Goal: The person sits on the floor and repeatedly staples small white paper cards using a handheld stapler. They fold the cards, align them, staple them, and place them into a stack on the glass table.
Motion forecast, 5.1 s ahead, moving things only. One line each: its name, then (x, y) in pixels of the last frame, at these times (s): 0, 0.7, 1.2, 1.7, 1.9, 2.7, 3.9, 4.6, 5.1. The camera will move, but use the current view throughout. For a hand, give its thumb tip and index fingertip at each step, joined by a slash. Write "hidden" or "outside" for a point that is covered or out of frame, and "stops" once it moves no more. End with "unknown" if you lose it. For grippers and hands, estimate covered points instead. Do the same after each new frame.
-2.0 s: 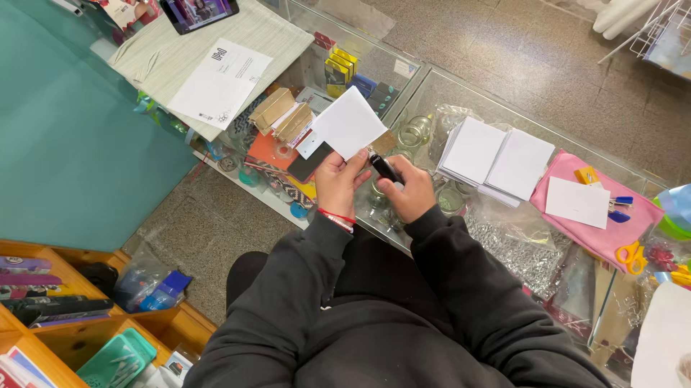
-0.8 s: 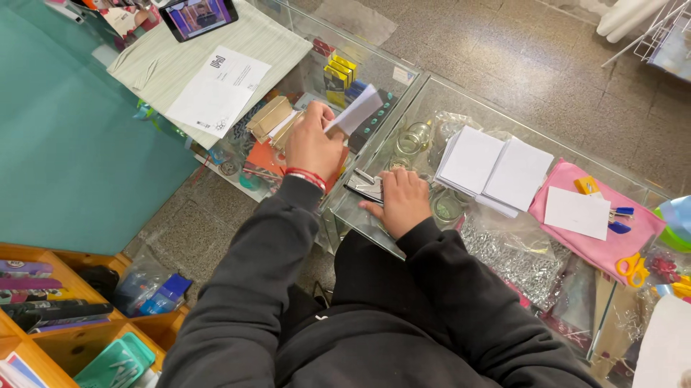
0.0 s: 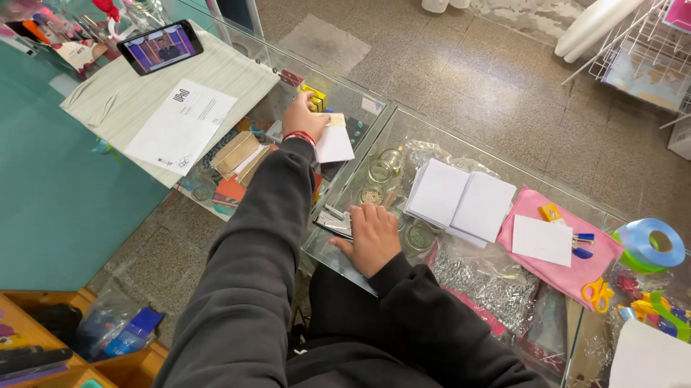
black and silver plier stapler: (339, 223) (339, 223) (371, 244) (381, 254) (383, 253) (386, 255) (377, 273) stops
small bundle of white cards: hidden hidden hidden hidden hidden hidden (363, 220) (329, 214) (332, 214)
left hand: (330, 118)/(312, 95) (343, 145)/(344, 127) (358, 251)/(362, 234) (371, 262)/(376, 247) (374, 261)/(378, 246) (375, 261)/(380, 247) (368, 238)/(353, 204) (328, 224)/(326, 210) (330, 224)/(329, 211)
right hand: (330, 245)/(352, 213) (336, 243)/(354, 215) (423, 201)/(421, 189) (441, 193)/(445, 169) (442, 191)/(446, 173) (441, 191)/(444, 175) (376, 212)/(376, 207) (335, 219)/(336, 191) (336, 229)/(345, 195)

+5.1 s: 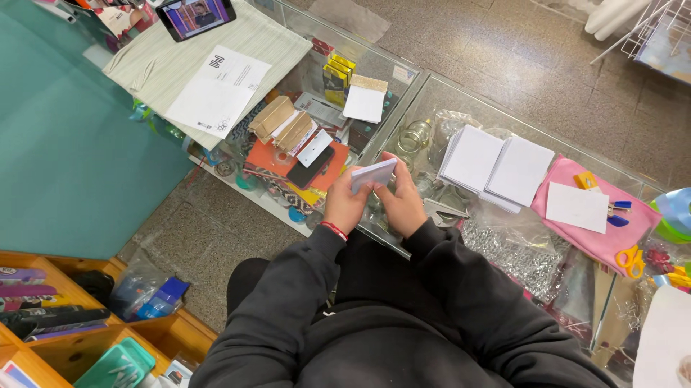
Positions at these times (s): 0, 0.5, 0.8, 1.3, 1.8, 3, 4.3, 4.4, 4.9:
small bundle of white cards: (373, 174) (365, 174) (373, 172) (371, 174) (364, 180) (362, 194) (377, 169) (376, 170) (377, 156)
light blue folded header strip: (314, 148) (314, 148) (314, 148) (323, 148) (353, 155) (356, 167) (348, 170) stops
left hand: (370, 183)/(368, 171) (365, 182)/(359, 171) (352, 167)/(347, 163) (309, 157)/(308, 150) (333, 155)/(341, 150) (348, 171)/(351, 163) (355, 166)/(347, 165) (353, 170)/(347, 169) (355, 163)/(353, 166)
right hand: (376, 188)/(385, 155) (372, 181)/(372, 159) (383, 173)/(378, 165) (380, 171)/(376, 165) (377, 176)/(373, 167) (369, 188)/(371, 154) (379, 170)/(381, 169) (380, 170)/(383, 169) (363, 186)/(371, 164)

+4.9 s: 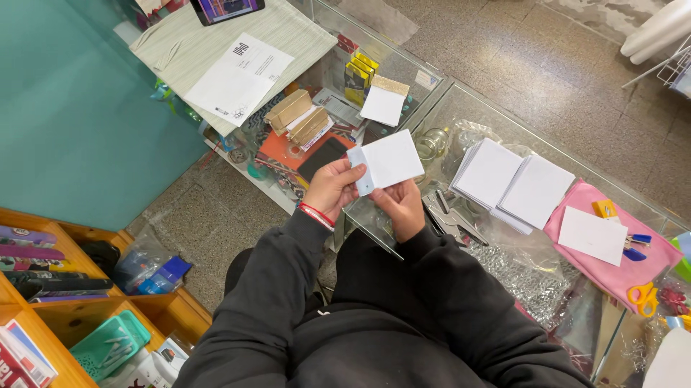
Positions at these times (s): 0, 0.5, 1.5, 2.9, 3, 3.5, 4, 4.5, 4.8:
black and silver plier stapler: (453, 219) (453, 219) (453, 219) (401, 201) (393, 192) (398, 172) (398, 179) stops
small bundle of white cards: (390, 160) (401, 186) (387, 155) (352, 137) (347, 135) (336, 130) (364, 119) (381, 128) (384, 123)
light blue folded header strip: (360, 171) (370, 186) (365, 175) (363, 162) (360, 159) (353, 150) (379, 148) (389, 156) (394, 154)
left hand: (367, 164)/(365, 167) (382, 178)/(380, 182) (369, 168)/(364, 168) (358, 167)/(354, 167) (355, 165)/(351, 166) (348, 157)/(344, 160) (370, 152)/(366, 155) (380, 160)/(375, 158) (376, 156)/(375, 170)
right hand: (372, 189)/(383, 168) (361, 211)/(381, 160) (371, 181)/(380, 172) (395, 214)/(407, 192) (388, 204)/(397, 181) (382, 182)/(385, 177) (379, 185)/(386, 179) stops

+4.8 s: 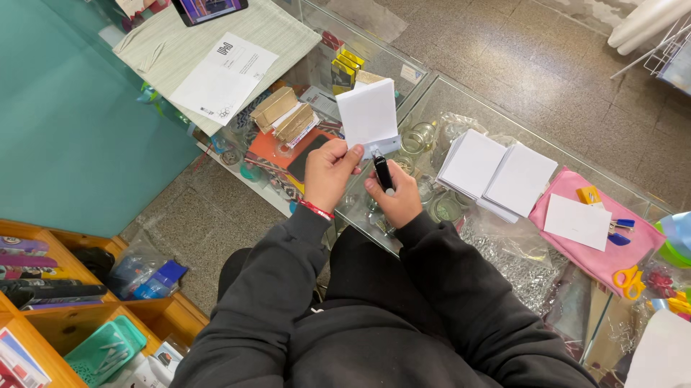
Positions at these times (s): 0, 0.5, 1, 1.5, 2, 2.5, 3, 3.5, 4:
black and silver plier stapler: (383, 172) (385, 173) (390, 164) (392, 167) (390, 166) (393, 169) (370, 173) (365, 179) (365, 180)
small bundle of white cards: (368, 115) (377, 117) (384, 108) (393, 110) (389, 109) (389, 108) (339, 100) (339, 112) (353, 146)
light blue folded header strip: (379, 147) (386, 146) (388, 142) (393, 144) (391, 143) (396, 142) (356, 129) (344, 143) hidden
left hand: (362, 149)/(361, 163) (368, 148)/(368, 164) (404, 185)/(371, 145) (415, 196)/(393, 166) (416, 194)/(391, 165) (377, 145)/(376, 138) (342, 135)/(341, 130) (338, 146)/(330, 133) (332, 146)/(329, 127)
right hand: (365, 178)/(372, 176) (366, 177)/(374, 180) (390, 166)/(378, 181) (396, 167)/(385, 189) (393, 167)/(383, 188) (374, 173)/(382, 174) (358, 190)/(384, 168) (356, 198)/(380, 173) (356, 199)/(379, 174)

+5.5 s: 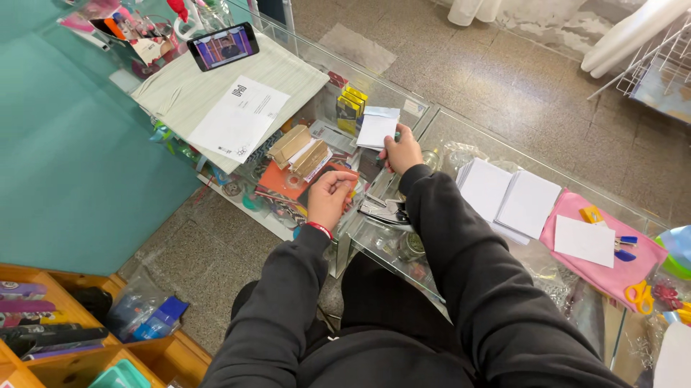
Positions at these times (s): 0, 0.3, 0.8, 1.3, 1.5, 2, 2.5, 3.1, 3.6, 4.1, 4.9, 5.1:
black and silver plier stapler: (384, 211) (384, 211) (398, 212) (405, 203) (406, 200) (405, 194) (412, 193) stops
small bundle of white cards: hidden hidden hidden hidden hidden (483, 180) (401, 217) (399, 206) (400, 207) (398, 207) (389, 221) (387, 225)
left hand: (348, 182)/(355, 178) (350, 184)/(356, 181) (377, 213)/(381, 195) (379, 211)/(381, 198) (379, 207)/(377, 195) (373, 197)/(369, 178) (408, 221)/(406, 223) (395, 219)/(389, 213) (312, 172)/(306, 150) (309, 169)/(309, 154) (376, 199)/(382, 188) (374, 205)/(381, 194)
right hand: (387, 137)/(395, 129) (381, 141)/(399, 127) (425, 168)/(421, 156) (489, 180)/(492, 172) (489, 182)/(491, 172) (488, 185)/(492, 181) (406, 220)/(408, 215) (410, 208)/(405, 203) (413, 201)/(411, 198) (410, 201)/(408, 199) (400, 212)/(412, 180) (398, 215)/(409, 182)

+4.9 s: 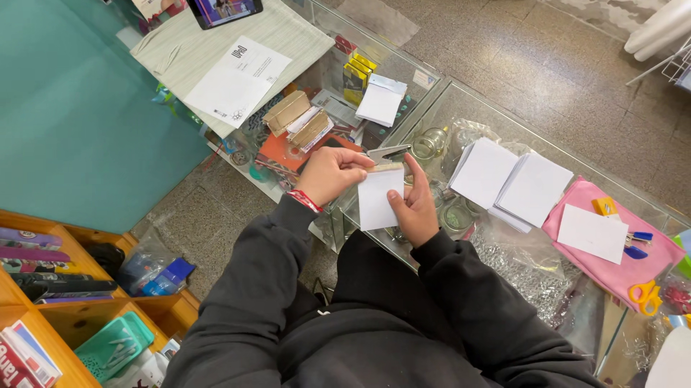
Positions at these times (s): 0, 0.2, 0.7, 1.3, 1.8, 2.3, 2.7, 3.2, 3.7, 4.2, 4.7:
black and silver plier stapler: (387, 154) (387, 154) (387, 154) (387, 154) (387, 154) (387, 154) (387, 154) (387, 154) (335, 180) (344, 211) (378, 204)
small bundle of white cards: (380, 199) (378, 203) (374, 211) (382, 192) (388, 166) (381, 154) (380, 159) (332, 139) (312, 134) (326, 131) (371, 134)
tan patterned folded header strip: (384, 167) (382, 173) (375, 182) (370, 165) (356, 166) (370, 183) (377, 190) (348, 170) (331, 165) (348, 163) hidden
left hand: (365, 175)/(373, 164) (363, 182)/(372, 170) (374, 191)/(373, 182) (369, 172)/(370, 169) (360, 163)/(357, 161) (373, 177)/(362, 174) (368, 186)/(363, 187) (332, 169)/(330, 170) (316, 165)/(313, 167) (331, 162)/(329, 162) (373, 165)/(369, 169)
right hand: (391, 191)/(408, 158) (389, 194)/(406, 159) (386, 200)/(399, 161) (387, 191)/(389, 180) (386, 190)/(387, 190) (387, 191)/(385, 187) (393, 187)/(392, 187) (348, 183)/(373, 144) (349, 181)/(373, 150) (361, 205)/(374, 179) (385, 194)/(387, 179)

